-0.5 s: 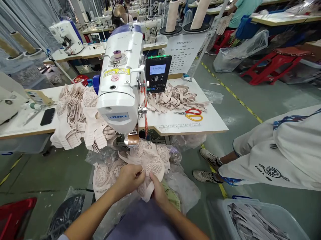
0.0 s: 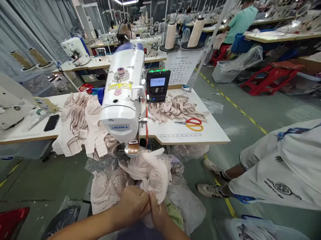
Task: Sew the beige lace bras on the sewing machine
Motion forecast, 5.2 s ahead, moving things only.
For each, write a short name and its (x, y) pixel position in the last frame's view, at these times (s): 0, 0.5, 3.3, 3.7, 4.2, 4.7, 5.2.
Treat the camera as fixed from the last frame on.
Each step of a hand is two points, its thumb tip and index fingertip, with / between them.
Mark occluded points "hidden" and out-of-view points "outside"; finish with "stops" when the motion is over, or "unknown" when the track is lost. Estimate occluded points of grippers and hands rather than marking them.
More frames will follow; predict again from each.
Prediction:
beige lace bra: (153, 175) (140, 178) (135, 152) (144, 155) (124, 162) (124, 153) (125, 153)
left hand: (148, 197)/(143, 204) (142, 192)/(135, 194) (123, 144)/(120, 147) (121, 150)/(121, 146) (134, 160)/(132, 166) (126, 145)/(127, 145) (125, 144)/(127, 143)
right hand: (150, 192)/(142, 187) (154, 192)/(146, 184) (157, 148)/(154, 148) (167, 146)/(165, 142) (138, 158)/(146, 168) (136, 148)/(148, 154) (137, 146)/(149, 153)

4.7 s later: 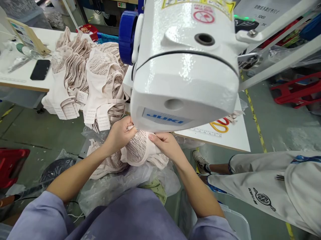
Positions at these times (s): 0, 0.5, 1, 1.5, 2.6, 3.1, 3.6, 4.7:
beige lace bra: (140, 148) (140, 147) (144, 148) (143, 150) (138, 153) (138, 176) (138, 176) hidden
beige lace bra: (108, 162) (108, 162) (108, 162) (108, 162) (104, 163) (111, 198) (131, 227) (146, 149)
left hand: (136, 128)/(137, 127) (134, 125)/(137, 124) (133, 162)/(126, 139) (128, 154)/(130, 143) (95, 158)/(92, 164) (122, 162)/(120, 165) (139, 181)/(125, 185) (134, 129)/(132, 130)
right hand: (149, 135)/(162, 144) (150, 133)/(162, 143) (157, 139)/(164, 149) (160, 149)/(163, 158) (144, 156)/(151, 145) unknown

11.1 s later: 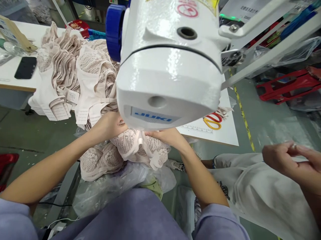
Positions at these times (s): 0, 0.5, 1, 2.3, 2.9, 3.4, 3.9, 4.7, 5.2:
beige lace bra: (140, 145) (141, 145) (141, 145) (132, 151) (134, 147) (134, 147) (137, 148) (140, 153) (154, 169)

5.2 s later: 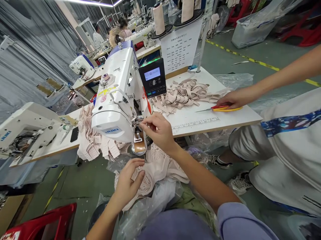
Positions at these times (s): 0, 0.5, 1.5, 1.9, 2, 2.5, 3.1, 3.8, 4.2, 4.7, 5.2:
beige lace bra: (152, 169) (146, 180) stops
thin sewing thread: (140, 123) (144, 124) (131, 118) (126, 117) (124, 117) (117, 113) hidden hidden hidden hidden hidden
left hand: (142, 171)/(145, 166) (121, 149)/(124, 144) (126, 105)/(120, 104) (111, 108)/(113, 110) (110, 108)/(113, 109) (100, 118)/(104, 111) (144, 160)/(153, 147) (165, 160)/(172, 145) (138, 158)/(139, 158) (149, 166)/(152, 165) (154, 177)/(160, 183)
right hand: (142, 124)/(141, 126) (146, 125)/(146, 128) (150, 125)/(151, 127) (148, 124)/(150, 127) (147, 123)/(149, 127) (131, 117)/(132, 99) (222, 176)/(220, 181) (228, 194)/(230, 208) (237, 206)/(243, 211) (158, 177)/(160, 184) (169, 178)/(169, 174)

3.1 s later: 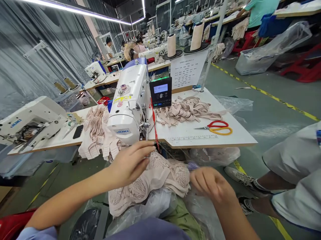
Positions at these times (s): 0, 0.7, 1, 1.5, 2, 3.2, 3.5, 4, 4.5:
left hand: (147, 160)/(157, 149) (165, 166)/(172, 153) (140, 160)/(141, 160) (150, 167)/(152, 168) (153, 178)/(158, 185) (150, 175)/(160, 160) (151, 175)/(151, 177) (148, 155)/(152, 145) (149, 151)/(157, 129)
right hand: (214, 184)/(213, 191) (221, 210)/(222, 225) (229, 224)/(235, 231) (158, 178)/(158, 186) (168, 181)/(167, 178) (207, 193)/(200, 187) (151, 194)/(138, 150) (150, 158)/(149, 144) (149, 157)/(143, 150)

